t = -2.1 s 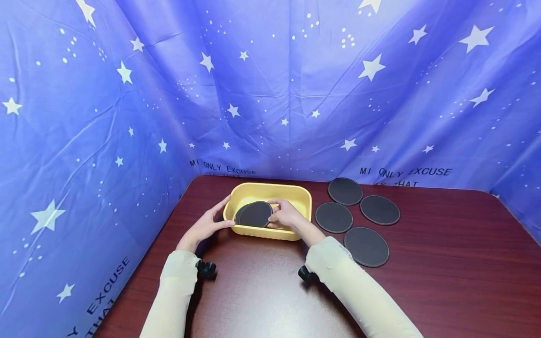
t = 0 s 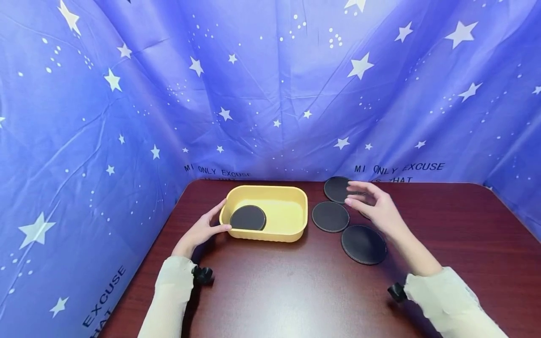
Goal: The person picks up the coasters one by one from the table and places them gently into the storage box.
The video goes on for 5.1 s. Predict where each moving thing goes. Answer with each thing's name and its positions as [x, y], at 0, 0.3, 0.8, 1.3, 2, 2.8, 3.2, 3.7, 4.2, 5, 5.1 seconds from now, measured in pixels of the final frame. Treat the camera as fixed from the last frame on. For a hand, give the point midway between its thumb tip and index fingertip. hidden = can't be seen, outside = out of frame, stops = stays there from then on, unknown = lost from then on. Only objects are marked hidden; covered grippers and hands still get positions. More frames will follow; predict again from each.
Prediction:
right hand: [351, 192] [373, 187] [396, 188] [398, 195] [391, 206] [384, 207] [391, 205] [396, 205] [397, 205] [395, 202] [393, 201]

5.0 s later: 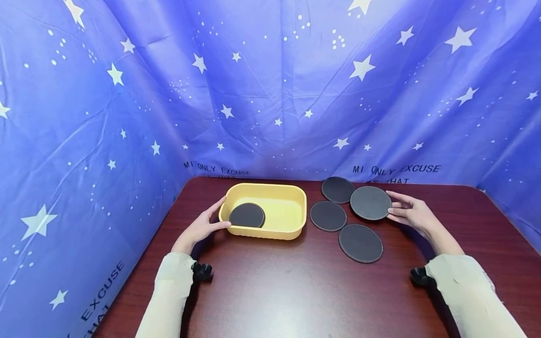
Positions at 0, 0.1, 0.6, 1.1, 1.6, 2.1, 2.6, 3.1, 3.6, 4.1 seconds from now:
round black coaster: [371, 203] [369, 202] [360, 199] [347, 194] [335, 192] [315, 193] [291, 197] [274, 195] [263, 200] [253, 210]
right hand: [392, 202] [391, 201] [382, 197] [369, 193] [357, 190] [336, 189] [311, 192] [295, 191] [284, 195] [271, 204]

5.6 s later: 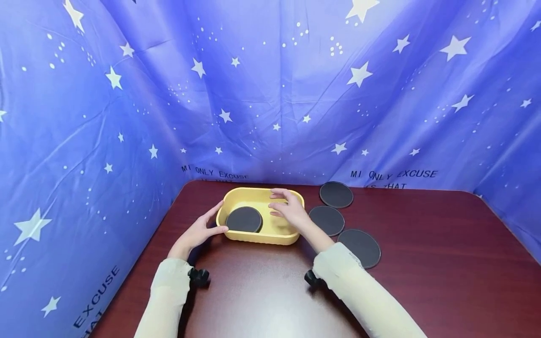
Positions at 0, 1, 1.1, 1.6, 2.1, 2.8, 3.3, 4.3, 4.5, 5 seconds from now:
right hand: [274, 198] [344, 219] [353, 221] [378, 232] [381, 243] [375, 246] [371, 249] [371, 243] [373, 241] [379, 243]

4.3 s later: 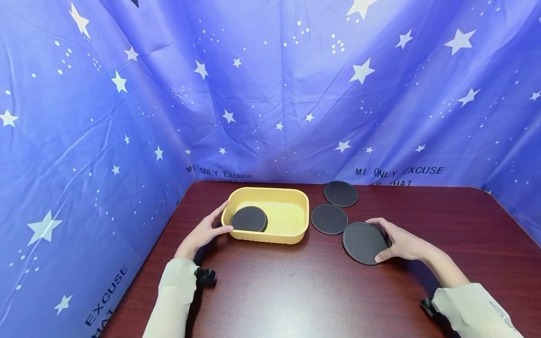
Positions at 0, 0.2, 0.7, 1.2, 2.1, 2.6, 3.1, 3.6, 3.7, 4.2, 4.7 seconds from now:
round black coaster: [365, 243] [366, 242] [367, 243] [368, 241] [365, 236] [358, 222] [346, 215] [333, 212] [330, 210] [318, 208] [303, 206]
right hand: [376, 242] [379, 240] [385, 241] [390, 236] [390, 229] [384, 217] [372, 210] [356, 206] [354, 206] [341, 206] [326, 206]

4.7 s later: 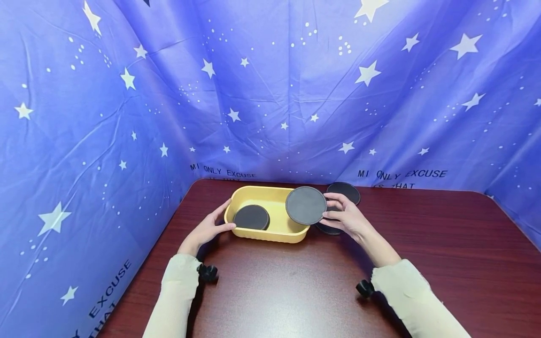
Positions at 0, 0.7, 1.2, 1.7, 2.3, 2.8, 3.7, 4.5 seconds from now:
round black coaster: [306, 206] [287, 203] [274, 203] [266, 207] [263, 214] [260, 216] [253, 218] [253, 218]
right hand: [328, 206] [307, 203] [294, 202] [284, 205] [278, 211] [276, 214] [273, 213] [276, 208]

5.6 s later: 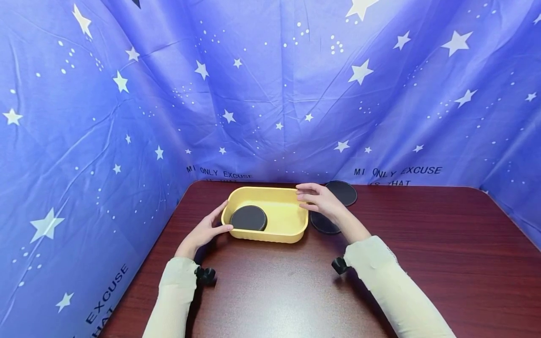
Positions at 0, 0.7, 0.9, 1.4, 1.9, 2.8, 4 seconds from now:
right hand: [302, 193] [331, 193] [337, 194] [343, 203] [343, 208] [336, 217] [350, 213]

